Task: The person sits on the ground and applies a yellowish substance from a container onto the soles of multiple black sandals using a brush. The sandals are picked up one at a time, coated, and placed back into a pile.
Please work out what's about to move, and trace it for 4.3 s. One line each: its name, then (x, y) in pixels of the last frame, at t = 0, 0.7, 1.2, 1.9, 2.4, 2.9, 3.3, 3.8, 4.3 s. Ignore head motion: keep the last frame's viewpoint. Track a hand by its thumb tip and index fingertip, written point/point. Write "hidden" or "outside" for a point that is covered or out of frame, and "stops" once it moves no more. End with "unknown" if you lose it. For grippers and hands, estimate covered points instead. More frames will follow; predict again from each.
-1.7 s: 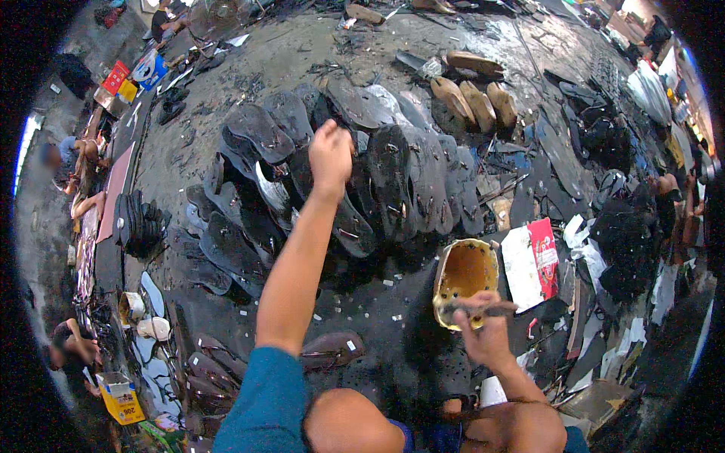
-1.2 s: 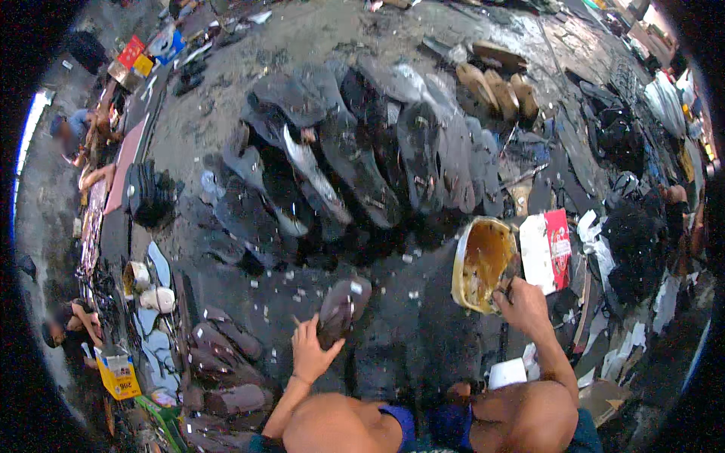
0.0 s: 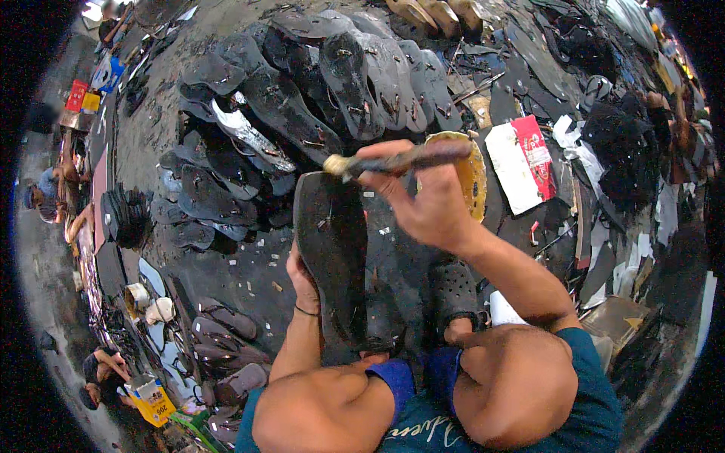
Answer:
wooden-handled glue brush: (397, 160) (404, 245) (507, 258) (383, 236) (384, 348) (441, 234) (498, 170) (516, 193) (489, 263)
dark flip-flop sandal: (332, 258) (295, 271) (302, 280) (299, 187) (332, 177) (271, 41) (275, 35) (280, 28) (280, 28)
dark flip-flop sandal: hidden hidden hidden hidden hidden hidden hidden (233, 297) (345, 266)
left hand: (293, 237)/(330, 210) (273, 251)/(297, 227) (284, 286)/(308, 276) (267, 207)/(303, 190) (314, 196)/(329, 171) (271, 61)/(273, 50) (320, 253)/(320, 241) (233, 300)/(228, 303) (363, 271)/(344, 247)
right hand: (367, 188)/(365, 169) (387, 269)/(378, 252) (501, 273)/(505, 260) (365, 269)/(353, 247) (369, 329)/(335, 323) (421, 253)/(418, 236) (487, 177)/(490, 170) (498, 212)/(503, 205) (488, 265)/(488, 253)

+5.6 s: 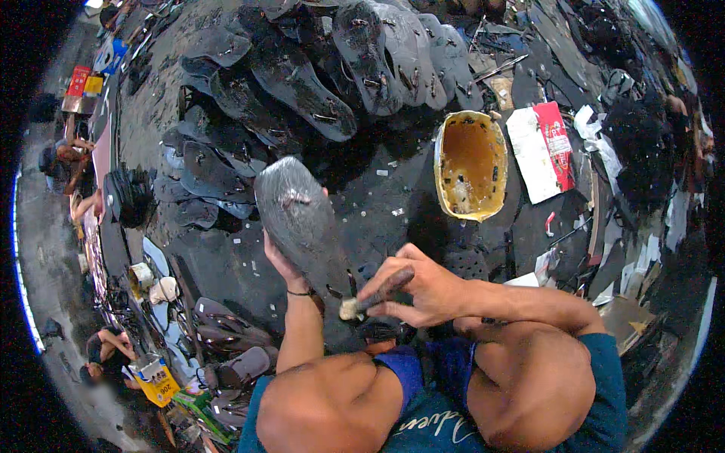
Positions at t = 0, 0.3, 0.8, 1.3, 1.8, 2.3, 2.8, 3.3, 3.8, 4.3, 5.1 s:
wooden-handled glue brush: (377, 292) (479, 154) (461, 185) (419, 249) (373, 307) (482, 195) (530, 230) (497, 178) (529, 152) (540, 172) (482, 204)
dark flip-flop sandal: (304, 232) (331, 273) (331, 195) (301, 177) (336, 161) (398, 18) (481, 62) hidden hidden hidden (494, 53)
dark flip-flop sandal: hidden hidden hidden hidden hidden hidden hidden hidden hidden (165, 333) (314, 268)
left hand: (267, 225)/(296, 194) (299, 288)/(325, 277) (304, 204)/(332, 196) (269, 202)/(299, 180) (306, 178)/(341, 168) (366, 26)/(380, 23) (472, 70)/(471, 71) (426, 121)/(425, 112) (231, 335)/(210, 333) (195, 355)/(169, 338) (282, 243)/(284, 230)
right hand: (384, 285)/(370, 273) (474, 159)/(483, 156) (432, 219)/(428, 192) (384, 273)/(361, 254) (368, 280)/(336, 266) (458, 221)/(456, 203) (510, 235)/(511, 225) (486, 181)/(489, 171) (515, 172)/(521, 162) (518, 184)/(525, 178) (461, 230)/(459, 217)

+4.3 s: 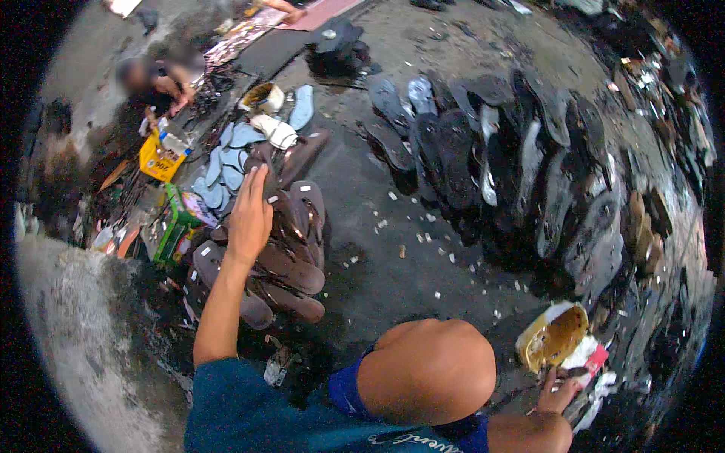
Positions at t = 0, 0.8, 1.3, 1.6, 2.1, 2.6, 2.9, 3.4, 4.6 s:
wooden-handled glue brush: (564, 375) (548, 359) (573, 270) (482, 337) (541, 291) (581, 349) (541, 387) (516, 309) (531, 356)
dark flip-flop sandal: (261, 170) (408, 280) (471, 302) (473, 280) (466, 275) (411, 302) (423, 284) (500, 246) (538, 211)
left hand: (256, 213)/(260, 177) (419, 245)/(421, 237) (476, 258)/(503, 268) (474, 249)/(502, 254) (483, 256)/(491, 242) (389, 286)/(409, 296) (418, 275)/(437, 283) (483, 244)/(510, 262) (530, 197)/(551, 206)
right hand: (549, 369)/(553, 370) (527, 360)/(531, 353) (548, 284)/(553, 271) (494, 327)/(504, 309) (526, 301)/(537, 287) (566, 339)/(574, 336) (531, 390)/(539, 381) (517, 315)/(530, 298) (506, 350)/(517, 337)

